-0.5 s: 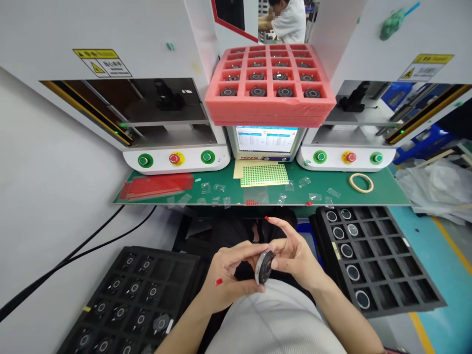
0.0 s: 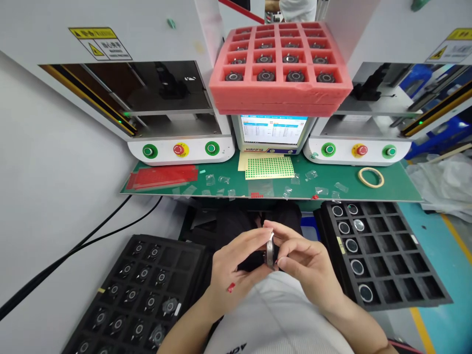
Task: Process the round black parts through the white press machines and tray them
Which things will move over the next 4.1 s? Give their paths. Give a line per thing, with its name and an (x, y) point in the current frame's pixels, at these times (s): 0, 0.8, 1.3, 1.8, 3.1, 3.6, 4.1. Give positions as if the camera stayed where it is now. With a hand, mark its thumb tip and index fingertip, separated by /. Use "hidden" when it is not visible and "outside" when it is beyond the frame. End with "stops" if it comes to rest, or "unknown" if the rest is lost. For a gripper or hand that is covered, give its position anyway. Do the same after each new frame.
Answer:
round black part: (271, 252) (275, 253) (266, 248) (267, 238) hidden hidden (206, 238)
small red sticker: (274, 227) (276, 259) (269, 242) (262, 226) hidden hidden hidden
left hand: (271, 267)/(270, 237) (275, 267)/(277, 240) (261, 259)/(269, 242) (260, 239)/(274, 222) unknown
right hand: (277, 259)/(279, 265) (275, 257)/(279, 265) (269, 262)/(282, 251) (304, 227)/(304, 219) unknown

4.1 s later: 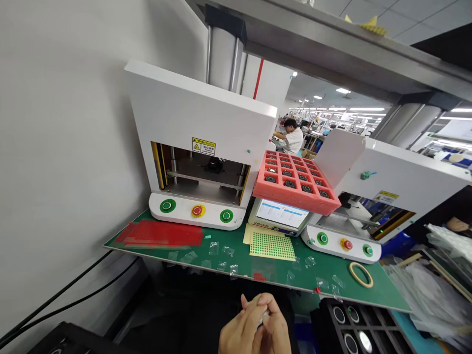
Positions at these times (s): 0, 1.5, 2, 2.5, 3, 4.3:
round black part: (263, 318) outside outside outside (295, 322) (280, 256)
left hand: (258, 321)/(266, 301) outside outside (379, 347)/outside (322, 298)/(331, 317) (283, 302)/(293, 304)
right hand: (263, 311)/(259, 307) outside outside outside (324, 342)/(345, 333) (301, 331)/(304, 325)

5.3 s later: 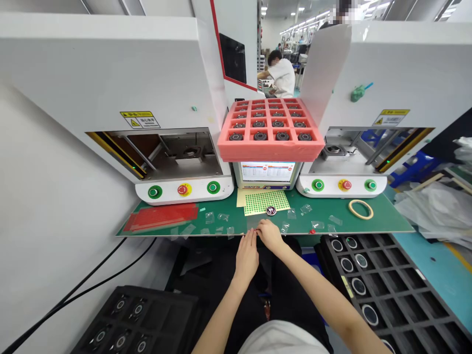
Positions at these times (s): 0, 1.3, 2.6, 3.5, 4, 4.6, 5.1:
round black part: (133, 353) (133, 353) (124, 342) (259, 296) (262, 293) (264, 290) (265, 288)
left hand: (252, 248)/(257, 232) (254, 251)/(257, 232) (141, 329)/(138, 336) (273, 317)/(263, 269) (269, 302)/(264, 273) (271, 304)/(267, 276) (272, 300)/(269, 275)
right hand: (254, 230)/(256, 230) (253, 227)/(257, 224) (277, 269)/(278, 272) (268, 283)/(262, 255) (276, 284)/(278, 291) (272, 295)/(276, 300) (271, 293)/(276, 300)

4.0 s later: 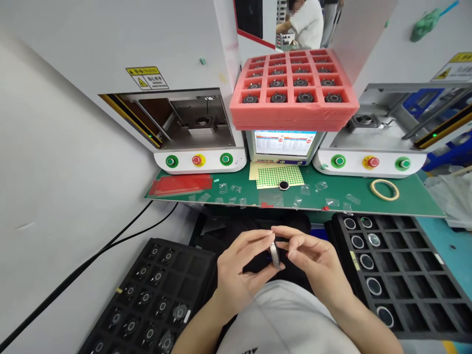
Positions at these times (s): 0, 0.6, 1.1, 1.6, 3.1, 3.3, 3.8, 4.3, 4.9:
round black part: (274, 254) (277, 252) (278, 251) (276, 241) (259, 251) (262, 252) (270, 258) (280, 258) (272, 278)
small red sticker: hidden hidden hidden (275, 245) hidden hidden (281, 260) (279, 260) (275, 259)
left hand: (278, 263)/(275, 238) (280, 265)/(279, 241) (281, 262)/(281, 240) (282, 265)/(274, 225) (267, 242)/(277, 251) (272, 251)/(282, 249) (280, 261)/(291, 248) (287, 265)/(295, 247) (274, 253)/(289, 280)
right hand: (287, 249)/(289, 255) (283, 258)/(287, 263) (282, 256)/(287, 262) (296, 236)/(296, 223) (286, 246)/(289, 240) (281, 250)/(274, 234) (282, 257)/(272, 245) (286, 253)/(278, 246) (278, 300)/(293, 256)

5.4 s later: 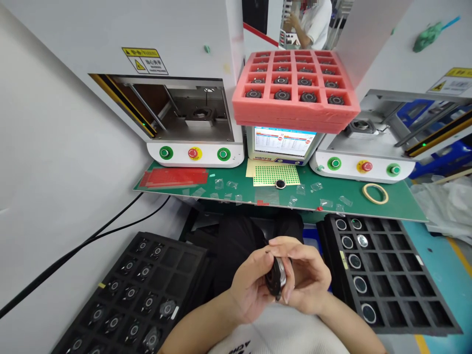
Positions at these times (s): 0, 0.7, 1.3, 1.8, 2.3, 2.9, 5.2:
round black part: (280, 184) (280, 184) (280, 183) (280, 183) (284, 221) (283, 267) (277, 184)
round black part: (276, 277) (269, 224) (264, 180) stops
round black part: (360, 125) (360, 125) (360, 125) (360, 125) (360, 125) (360, 125) (368, 114)
left hand: (275, 250)/(284, 277) (262, 211)/(285, 224) (235, 243)/(238, 235) (236, 242)/(239, 235) (235, 239)/(240, 236) (290, 298)/(277, 248) unknown
right hand: (278, 305)/(291, 257) (267, 234)/(277, 209) (260, 180)/(261, 174) (274, 181)/(275, 176) (296, 248)/(283, 189) (286, 298)/(301, 242) (369, 110)/(365, 114)

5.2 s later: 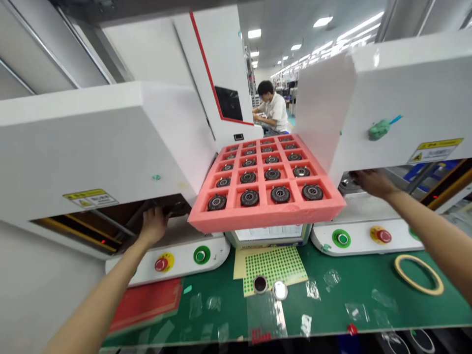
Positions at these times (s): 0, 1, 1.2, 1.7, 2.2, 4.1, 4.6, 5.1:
round black part: (280, 290) (280, 290) (282, 291) (281, 291) (281, 288) (351, 179) (352, 183) (352, 183)
round black part: (260, 284) (262, 286) (264, 284) (163, 233) (176, 207) hidden (176, 209) (176, 209)
round black part: (355, 176) (356, 274) stops
right hand: (354, 171)/(352, 173) (311, 292)/(302, 274) (287, 302)/(278, 274) (285, 298)/(274, 277) (286, 296)/(274, 278) (346, 173)/(347, 170) (308, 243)/(313, 246) (275, 253)/(279, 248)

